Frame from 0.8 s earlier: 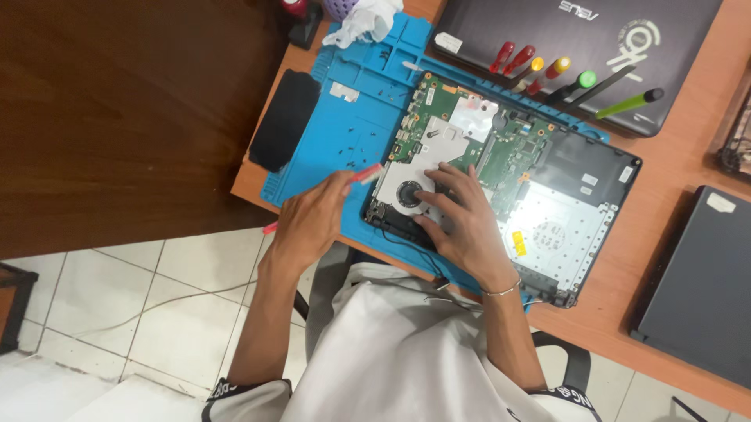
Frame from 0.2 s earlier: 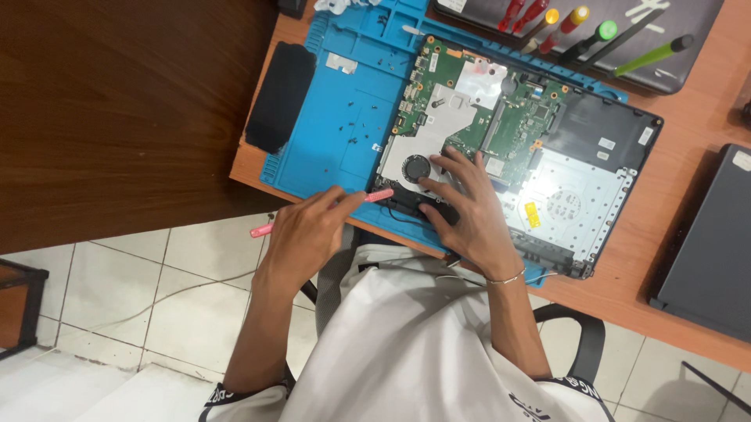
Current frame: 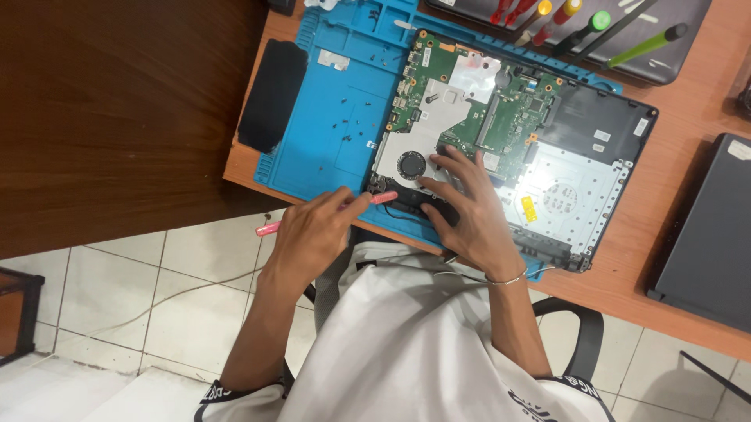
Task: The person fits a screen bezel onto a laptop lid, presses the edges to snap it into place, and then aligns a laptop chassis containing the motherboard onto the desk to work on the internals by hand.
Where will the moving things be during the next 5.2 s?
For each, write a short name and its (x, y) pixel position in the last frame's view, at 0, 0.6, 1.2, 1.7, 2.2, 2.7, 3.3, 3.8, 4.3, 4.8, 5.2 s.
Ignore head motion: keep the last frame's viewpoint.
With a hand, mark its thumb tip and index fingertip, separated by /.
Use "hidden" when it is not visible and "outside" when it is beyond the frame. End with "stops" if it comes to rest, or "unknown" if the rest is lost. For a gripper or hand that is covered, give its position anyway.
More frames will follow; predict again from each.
pink toothbrush: (327, 213) (338, 211) (328, 220) (348, 225) (334, 236) (330, 223) (323, 218) (344, 232) (337, 216) (345, 207) (360, 207)
left hand: (341, 215)/(365, 193) (347, 216)/(390, 198) (343, 221)/(378, 202) (355, 226)/(376, 204) (349, 236)/(371, 209) (351, 224)/(380, 193) (342, 219)/(355, 194) (365, 227)/(392, 194) (352, 218)/(378, 202) (362, 214)/(388, 201) (376, 212)/(399, 205)
right hand: (427, 209)/(420, 182) (439, 207)/(431, 184) (430, 214)/(431, 187) (428, 216)/(429, 188) (429, 216)/(431, 190) (428, 216)/(427, 189) (427, 217)/(427, 190) (427, 219)/(429, 192) (445, 231)/(449, 202) (448, 236)/(452, 206) (448, 235)/(454, 205)

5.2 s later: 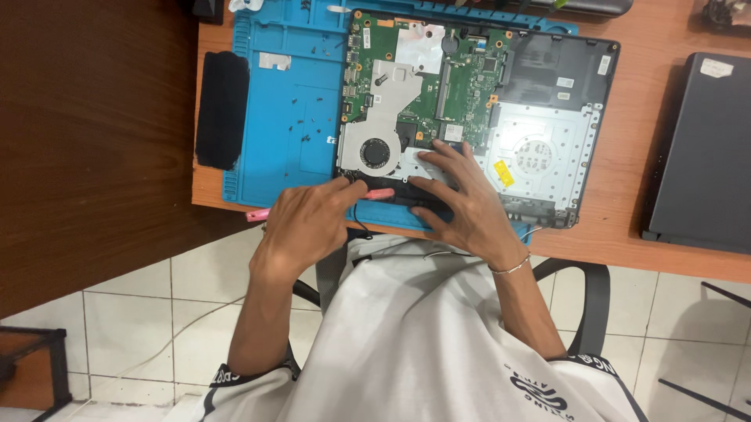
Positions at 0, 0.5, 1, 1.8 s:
pink toothbrush: (320, 205) (323, 204) (333, 223) (338, 246)
left hand: (338, 207)/(360, 195) (341, 209)/(364, 193) (344, 228)/(366, 198) (352, 240)/(365, 220)

